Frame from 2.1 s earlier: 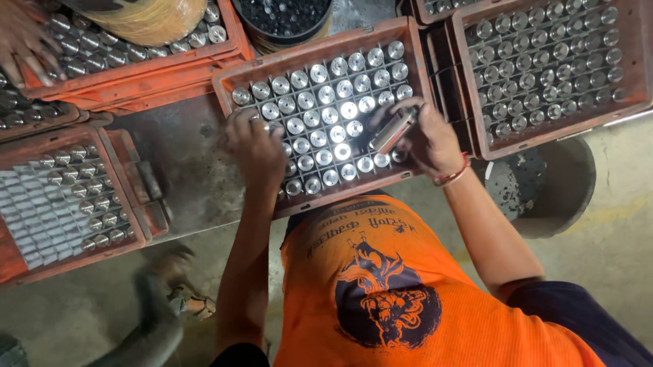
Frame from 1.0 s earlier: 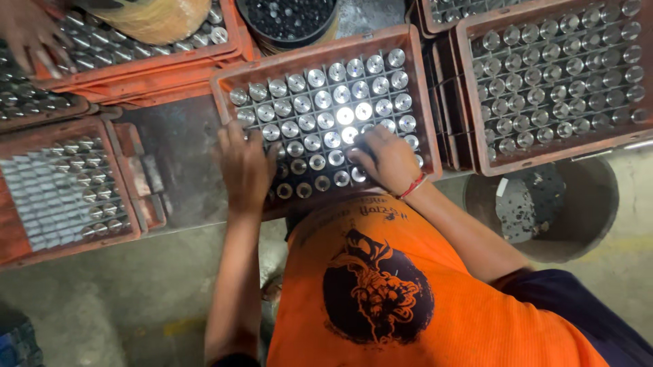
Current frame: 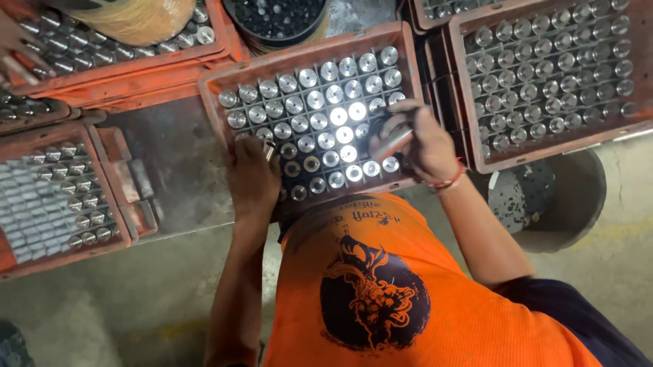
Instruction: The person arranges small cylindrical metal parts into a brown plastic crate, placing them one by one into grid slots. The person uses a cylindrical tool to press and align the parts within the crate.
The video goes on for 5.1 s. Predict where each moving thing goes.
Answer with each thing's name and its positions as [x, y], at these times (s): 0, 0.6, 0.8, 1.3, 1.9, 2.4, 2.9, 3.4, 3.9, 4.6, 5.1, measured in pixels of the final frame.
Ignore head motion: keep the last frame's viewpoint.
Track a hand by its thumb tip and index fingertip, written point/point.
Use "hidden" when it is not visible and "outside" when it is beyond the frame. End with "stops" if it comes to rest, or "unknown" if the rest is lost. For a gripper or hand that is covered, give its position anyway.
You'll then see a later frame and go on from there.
shiny metal cylinder: [392, 142] [397, 170] hidden hidden hidden hidden hidden hidden hidden hidden hidden
shiny metal cylinder: hidden hidden hidden hidden hidden hidden hidden [270, 145] [292, 147] hidden hidden
shiny metal cylinder: hidden hidden hidden hidden hidden hidden hidden hidden [436, 137] [409, 145] hidden
left hand: [274, 154]/[253, 141] [273, 157]/[245, 140] [263, 160]/[236, 138] [246, 160]/[235, 149] [268, 168]/[251, 156] [265, 164]/[260, 159] [301, 153]/[283, 145] [254, 140]/[252, 138] [299, 158]/[284, 142] [299, 173]/[286, 163] [299, 168]/[288, 160]
right hand: [417, 115]/[390, 118] [380, 156]/[376, 126] [380, 172]/[379, 128] [382, 149]/[392, 137] [407, 140]/[415, 135] [397, 148]/[413, 129] [417, 139]/[426, 133] [409, 148]/[421, 134] [455, 135]/[458, 125] [404, 151]/[416, 143] [416, 145]/[412, 131]

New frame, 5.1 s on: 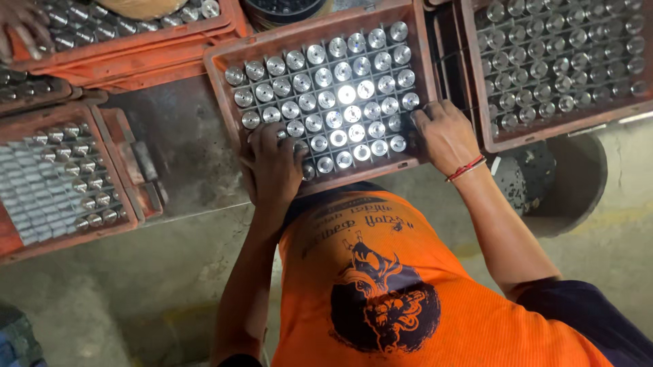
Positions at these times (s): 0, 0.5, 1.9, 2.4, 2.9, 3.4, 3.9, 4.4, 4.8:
shiny metal cylinder: hidden hidden hidden [267, 161] [288, 155] hidden hidden hidden hidden
shiny metal cylinder: hidden hidden hidden hidden hidden [370, 139] [356, 147] hidden hidden
left hand: [304, 150]/[293, 141] [283, 138]/[278, 134] [288, 153]/[275, 151] [262, 138]/[260, 129] [300, 161]/[287, 153] [275, 164]/[261, 158] [247, 149]/[245, 137] [272, 167]/[266, 162] [279, 181]/[263, 168]
right hand: [422, 126]/[418, 112] [321, 149]/[332, 137] [331, 154]/[333, 139] [317, 156]/[325, 133] [339, 144]/[347, 137] [362, 130]/[366, 112] [358, 149]/[367, 138] [364, 163]/[377, 152] [415, 140]/[408, 133]

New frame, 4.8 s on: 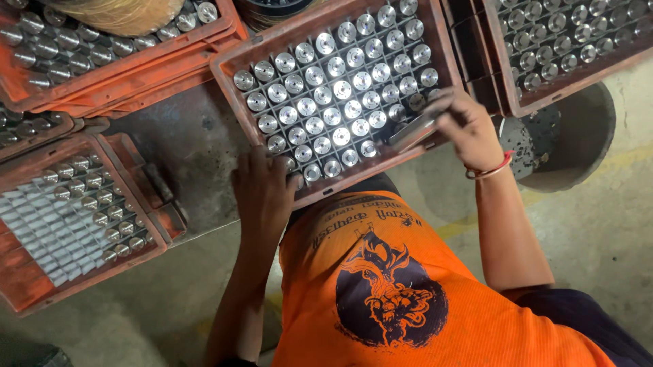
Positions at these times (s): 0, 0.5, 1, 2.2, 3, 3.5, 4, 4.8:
shiny metal cylinder: hidden hidden [275, 172] [304, 152] hidden hidden hidden hidden
left hand: [300, 180]/[283, 170] [293, 182]/[285, 179] [255, 171]/[263, 152] [312, 173]/[310, 165] [322, 177]/[312, 168] [342, 160]/[345, 150] [302, 126]/[317, 123] [341, 160]/[339, 153]
right hand: [437, 117]/[427, 110] [390, 146]/[394, 127] [345, 171]/[344, 148] [416, 96]/[385, 111] [337, 162]/[344, 144] [374, 152]/[378, 134] [382, 143]/[379, 130] [377, 130]/[378, 120]

